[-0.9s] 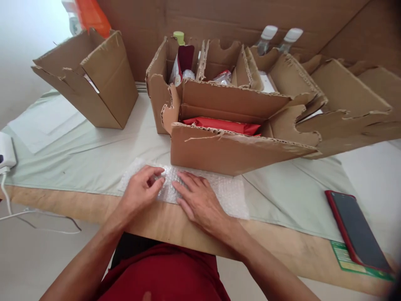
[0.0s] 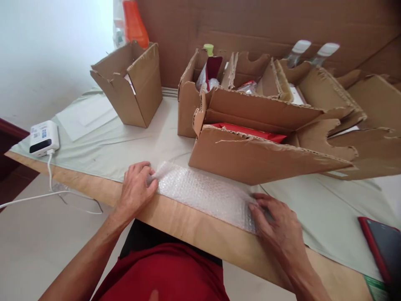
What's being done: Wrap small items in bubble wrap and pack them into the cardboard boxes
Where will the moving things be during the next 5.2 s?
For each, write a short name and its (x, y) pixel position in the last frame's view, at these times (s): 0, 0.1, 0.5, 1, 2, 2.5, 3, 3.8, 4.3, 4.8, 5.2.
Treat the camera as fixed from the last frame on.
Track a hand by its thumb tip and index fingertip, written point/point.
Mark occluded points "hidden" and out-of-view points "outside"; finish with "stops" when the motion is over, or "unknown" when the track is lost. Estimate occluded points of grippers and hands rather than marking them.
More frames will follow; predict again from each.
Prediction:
cardboard box with red snack packets: (260, 140) (260, 140) (260, 140) (260, 140) (260, 140) (260, 140) (260, 140) (260, 140) (260, 140) (256, 160) (257, 161)
bubble wrap strip: (204, 195) (203, 199) (180, 197) (170, 170) (162, 176) (166, 177) (166, 173) (185, 210) (228, 241) (217, 178) (211, 142)
left hand: (153, 179)/(153, 175) (151, 176)/(153, 173) (163, 147)/(167, 129) (158, 202)/(167, 185) (153, 200)/(160, 189) (155, 202)/(158, 188) (149, 180)/(150, 170) (174, 219)/(181, 189) (204, 148)/(218, 136) (199, 166)/(211, 161) (198, 168)/(208, 163)
right hand: (252, 205)/(252, 205) (248, 215)/(249, 213) (206, 232)/(206, 208) (200, 196)/(194, 184) (177, 195)/(169, 188) (177, 196)/(168, 194) (173, 188)/(167, 182) (189, 221)/(184, 196) (242, 250)/(230, 234) unknown

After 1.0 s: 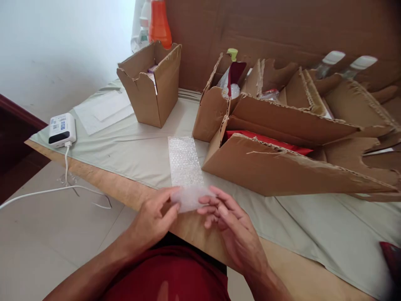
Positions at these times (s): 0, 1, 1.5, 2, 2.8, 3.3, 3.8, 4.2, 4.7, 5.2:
cardboard box with red snack packets: (285, 150) (285, 150) (285, 150) (285, 150) (285, 150) (285, 150) (278, 167) (275, 167) (278, 163) (269, 159)
bubble wrap strip: (187, 174) (177, 179) (181, 181) (181, 176) (200, 217) (247, 255) (237, 188) (232, 149) stops
left hand: (173, 206)/(183, 189) (168, 203)/(175, 192) (169, 205)/(174, 191) (164, 182)/(165, 171) (188, 224)/(200, 195) (233, 157)/(251, 147) (220, 174)/(236, 171) (219, 176)/(233, 173) (220, 174)/(240, 165) (240, 168)/(226, 138)
right hand: (220, 205)/(211, 191) (193, 200)/(185, 192) (192, 201)/(182, 198) (187, 192)/(181, 185) (205, 229)/(200, 203) (263, 267)/(249, 248) unknown

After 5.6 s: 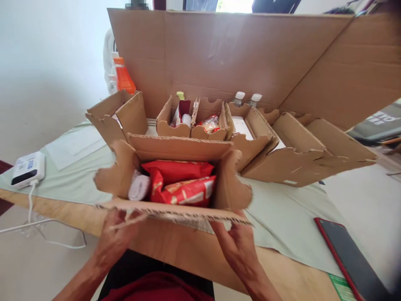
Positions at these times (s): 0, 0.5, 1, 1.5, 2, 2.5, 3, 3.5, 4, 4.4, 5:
cardboard box with red snack packets: (175, 184) (211, 181) (247, 173) (226, 180) (162, 177) (157, 164) (139, 153) (147, 120) stops
left hand: (146, 199)/(144, 192) (172, 200)/(168, 191) (196, 185)/(195, 170) (176, 191)/(175, 179) (125, 183)/(121, 170) (119, 165)/(127, 156) (93, 168)/(116, 148) (122, 151)/(116, 141) (151, 159)/(151, 147) (143, 186)/(150, 175) (114, 206)/(116, 195)
right hand: (216, 207)/(215, 204) (234, 218)/(238, 210) (253, 203)/(257, 197) (231, 216)/(235, 212) (186, 197)/(187, 198) (168, 195)/(172, 201) (150, 189)/(154, 193) (157, 163)/(154, 164) (157, 171)/(151, 173) (156, 169)/(152, 171) (112, 124)/(111, 122)

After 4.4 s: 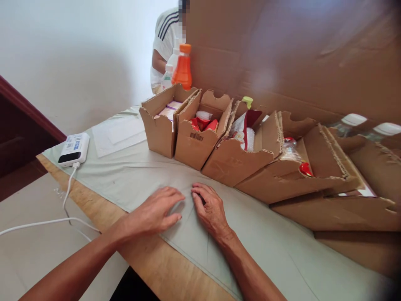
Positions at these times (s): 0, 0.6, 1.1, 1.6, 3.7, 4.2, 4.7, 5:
cardboard box with white and purple packs: (165, 120) (164, 120) (148, 164) (180, 209) (288, 215) stops
bubble wrap strip: (125, 130) (125, 130) (125, 130) (125, 130) (131, 127) (177, 234) (178, 270) (219, 281)
left hand: (178, 213)/(187, 200) (142, 233)/(149, 222) (103, 210)/(75, 188) (132, 231)/(131, 204) (132, 128)/(126, 123) (162, 265)/(169, 275) (138, 280)/(149, 297) (171, 265)/(183, 277)
right hand: (196, 193)/(189, 192) (161, 127)/(159, 123) (173, 196)/(167, 202) (227, 284)/(230, 243) unknown

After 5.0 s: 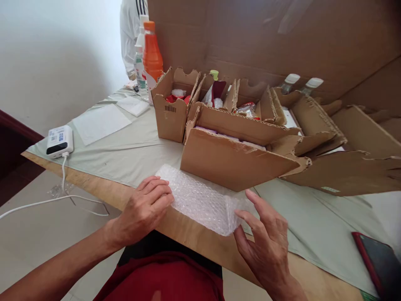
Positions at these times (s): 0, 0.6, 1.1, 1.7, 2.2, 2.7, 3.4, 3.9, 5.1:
bubble wrap strip: (199, 201) (199, 197) (204, 200) (195, 209) (166, 186) (163, 178) (167, 174) (184, 194) (298, 116)
left hand: (164, 197)/(173, 202) (182, 193)/(189, 193) (169, 185)/(175, 180) (154, 181)/(156, 175) (155, 161)/(155, 145) (152, 204)/(161, 190) (157, 193)/(161, 188) (201, 237)/(213, 223) (192, 104)/(203, 99)
right hand: (241, 216)/(235, 212) (199, 205)/(190, 197) (253, 217)/(248, 212) (231, 222)/(236, 201) (181, 226)/(173, 216) (176, 210)/(172, 200) (191, 201)/(185, 198) (218, 220)/(217, 201) (337, 158)/(336, 138)

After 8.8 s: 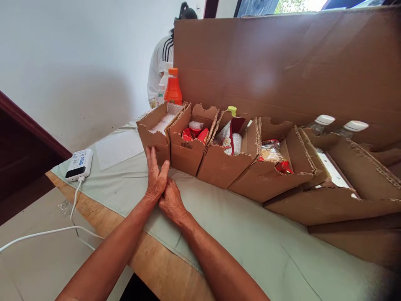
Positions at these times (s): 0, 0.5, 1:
left hand: (166, 160)/(154, 145) (161, 161)/(158, 150) (169, 187)/(165, 171)
right hand: (160, 192)/(154, 175) (158, 196)/(149, 186) (186, 241)/(182, 222)

